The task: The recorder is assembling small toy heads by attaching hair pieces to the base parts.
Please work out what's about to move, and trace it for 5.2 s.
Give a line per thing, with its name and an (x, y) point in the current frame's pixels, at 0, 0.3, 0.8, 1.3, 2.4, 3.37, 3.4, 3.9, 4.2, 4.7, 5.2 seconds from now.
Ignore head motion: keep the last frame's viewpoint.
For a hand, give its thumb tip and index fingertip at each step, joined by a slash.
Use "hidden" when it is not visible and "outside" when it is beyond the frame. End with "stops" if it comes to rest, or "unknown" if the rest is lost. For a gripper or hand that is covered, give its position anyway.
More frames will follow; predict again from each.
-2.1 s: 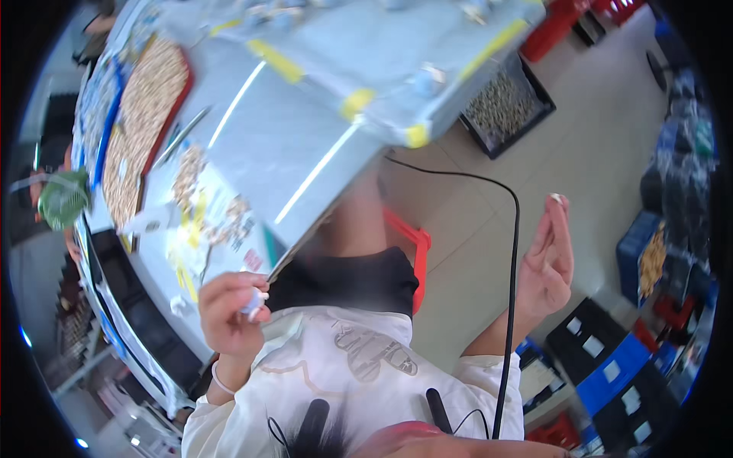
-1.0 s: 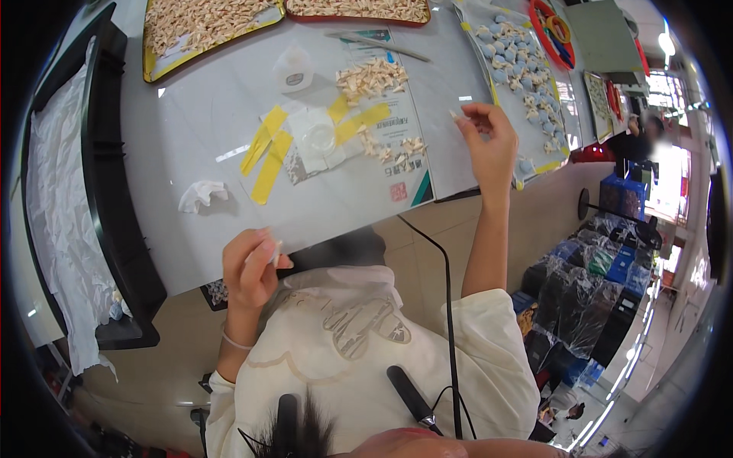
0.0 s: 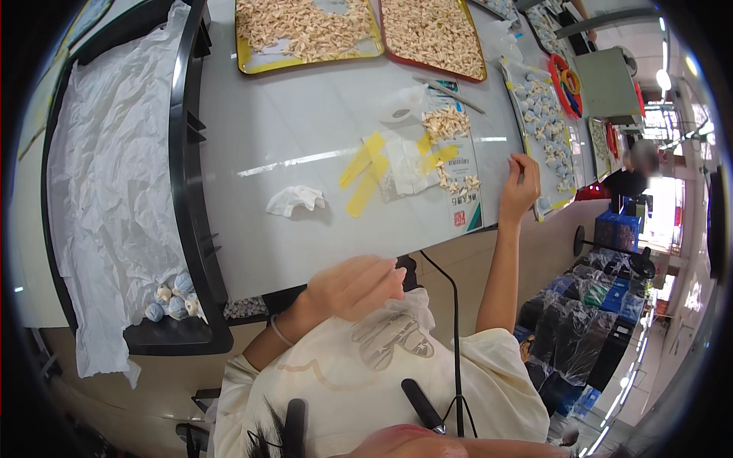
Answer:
blue-haired toy head: hidden hidden (356, 265) (372, 228) (392, 242) (412, 263) (413, 264) (402, 270) (369, 271) (340, 281) (341, 283)
small cream toy piece: hidden hidden (510, 162) (431, 163) (436, 244) (426, 264) (427, 265) hidden hidden hidden hidden
crumpled white tissue: (295, 200) (295, 200) (295, 200) (295, 200) (295, 200) (295, 200) (295, 200) (295, 200) (295, 200) (295, 200) (289, 233)
left hand: (395, 282)/(395, 272) (398, 277)/(392, 269) (372, 271)/(376, 263) (386, 251)/(368, 210) (392, 264)/(383, 217) (418, 289)/(407, 249) (418, 287)/(407, 248) (407, 282)/(405, 259) (383, 286)/(362, 256) (359, 296)/(331, 274) (367, 308)/(324, 278)
right hand: (515, 160)/(516, 157) (519, 165)/(521, 162) (516, 162)/(520, 160) (439, 161)/(442, 151) (437, 249)/(447, 231) (415, 274)/(432, 255) (416, 273)/(435, 254) (406, 270)/(427, 257) (393, 238)/(396, 227) (328, 237)/(294, 209) (330, 236)/(311, 226)

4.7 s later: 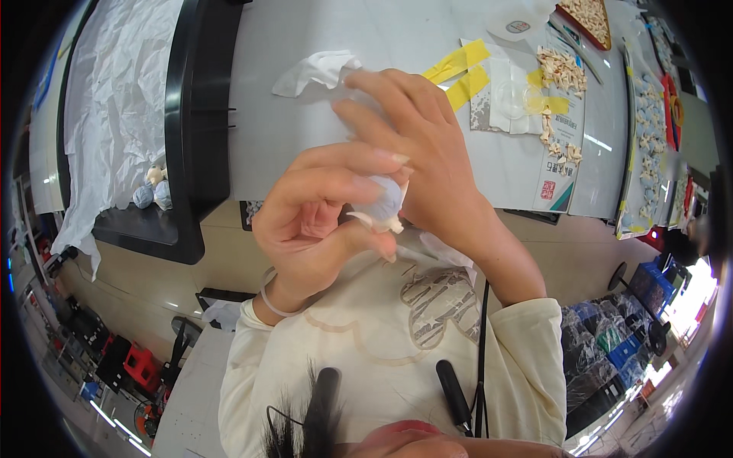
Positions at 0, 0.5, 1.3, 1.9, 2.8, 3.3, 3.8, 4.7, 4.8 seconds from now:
blue-haired toy head: (379, 206) (379, 210) (353, 193) (336, 182) (478, 219) (646, 178) hidden hidden hidden
crumpled white tissue: (317, 71) (334, 131) (398, 199) (392, 137) (383, 69) stops
left hand: (401, 241)/(369, 190) (407, 264)/(356, 194) (391, 205)/(381, 194) (369, 213)/(305, 167) (481, 268)/(436, 138) (366, 168)/(378, 152) (371, 172)/(387, 158) (387, 191)/(396, 185) (387, 191)/(397, 186)
right hand: (383, 150)/(347, 97) (386, 150)/(365, 128) (449, 230)/(430, 208) (420, 153)/(414, 78) (472, 256)/(476, 243) (647, 181)/(649, 167) outside outside outside

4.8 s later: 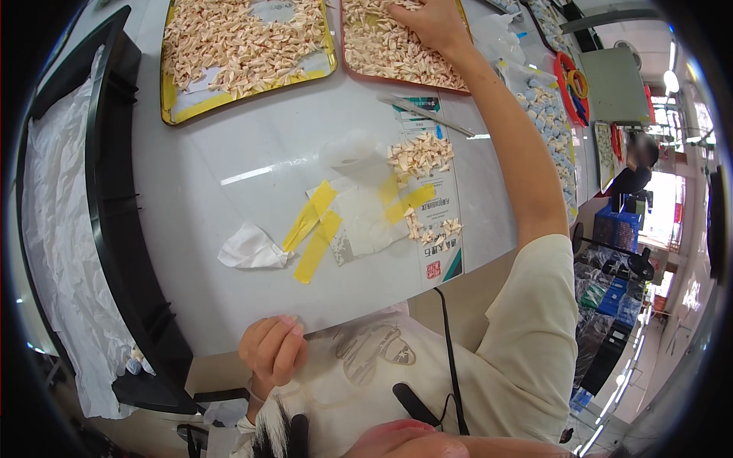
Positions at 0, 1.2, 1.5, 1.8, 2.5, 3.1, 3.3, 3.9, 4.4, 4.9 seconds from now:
handful of cream toy pieces: (403, 6) (499, 186) (497, 196) (483, 195) stops
left hand: (294, 330)/(296, 330) (282, 323)/(291, 325) (281, 322)/(291, 325) (281, 321)/(290, 324) (278, 320)/(288, 321) (280, 319)/(291, 319) (279, 320)/(290, 320) (280, 318)/(290, 317) (290, 317)/(298, 316) (293, 326)/(298, 325)
right hand: (395, 4)/outside (487, 162)/(488, 151) (487, 171)/(492, 156) (503, 186)/(508, 168) (503, 183)/(513, 164) (462, 192)/(464, 148) (441, 194)/(441, 154) (409, 235)/(446, 176) (499, 88)/(501, 58) outside

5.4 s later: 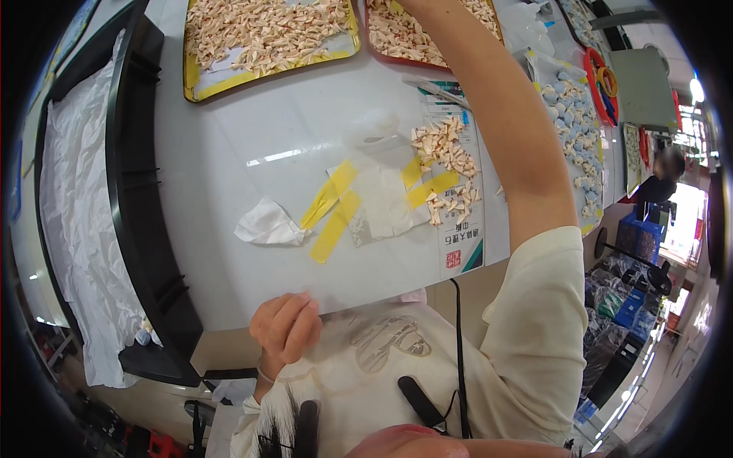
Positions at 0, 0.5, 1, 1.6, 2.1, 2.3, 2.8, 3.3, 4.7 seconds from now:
handful of cream toy pieces: hidden hidden hidden hidden (409, 2) (431, 12) (486, 44) (540, 86) (517, 148)
left hand: (304, 306)/(312, 304) (307, 305)/(314, 302) (304, 303)/(312, 299) (306, 304)/(313, 301) (306, 303)/(313, 301) (305, 304)/(312, 300) (306, 302)/(312, 301) (298, 301)/(308, 298) (288, 296)/(302, 294)
right hand: outside outside (381, 34)/outside (391, 1)/outside outside outside outside (538, 44)/(529, 49) (517, 145)/(520, 137)

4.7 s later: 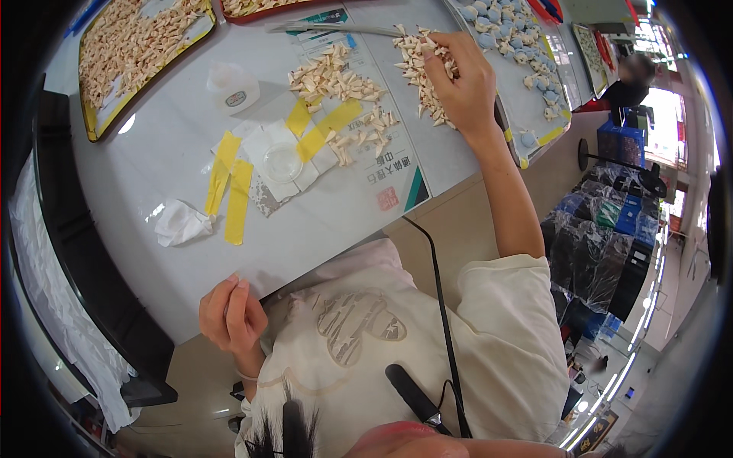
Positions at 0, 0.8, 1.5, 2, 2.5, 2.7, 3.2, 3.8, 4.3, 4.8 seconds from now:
right hand: (432, 52)/(434, 42) (436, 73)/(435, 48) (438, 22)/(442, 25) (488, 61)/(486, 58) (473, 111)/(478, 80) (475, 101)/(482, 72) (470, 74)/(470, 52) (447, 52)/(446, 24) (369, 34)/(370, 29) (371, 38)/(369, 26)

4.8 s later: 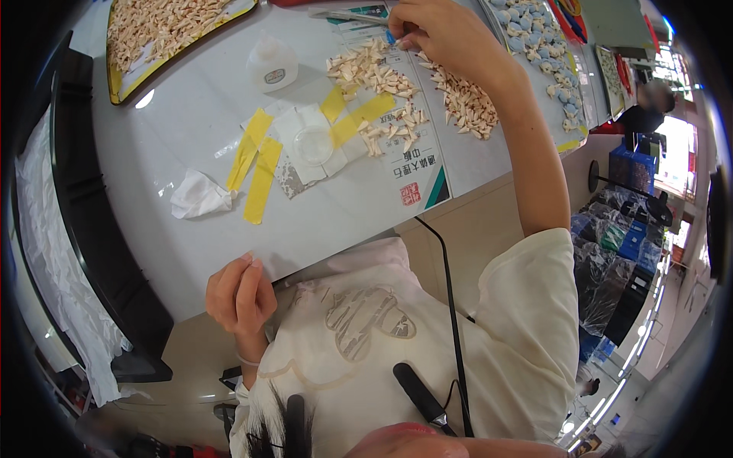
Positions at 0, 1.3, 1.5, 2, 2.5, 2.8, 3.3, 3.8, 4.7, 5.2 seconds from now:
blue-haired toy head: hidden hidden hidden (128, 329) (127, 387) (248, 367) (271, 259) (256, 244) (279, 263) (299, 276)
small cream toy piece: hidden hidden hidden hidden hidden (499, 132) (482, 174) (344, 137) (337, 228) (341, 279)
left hand: (242, 267)/(252, 262) (254, 267)/(256, 264) (207, 351)/(199, 361) (141, 324)/(125, 321) (148, 383)/(129, 376) (272, 380)/(257, 369) (285, 272)/(282, 249) (266, 271)/(254, 237) (295, 294)/(271, 236) (321, 297)/(293, 257)
right hand: (408, 38)/(407, 26) (488, 75)/(485, 67) (515, 77)/(512, 72) (516, 87)/(518, 84) (527, 108)/(529, 98) (506, 136)/(512, 125) (482, 176)/(489, 166) (355, 137)/(351, 119) (338, 231)/(343, 203) (340, 287)/(341, 266)

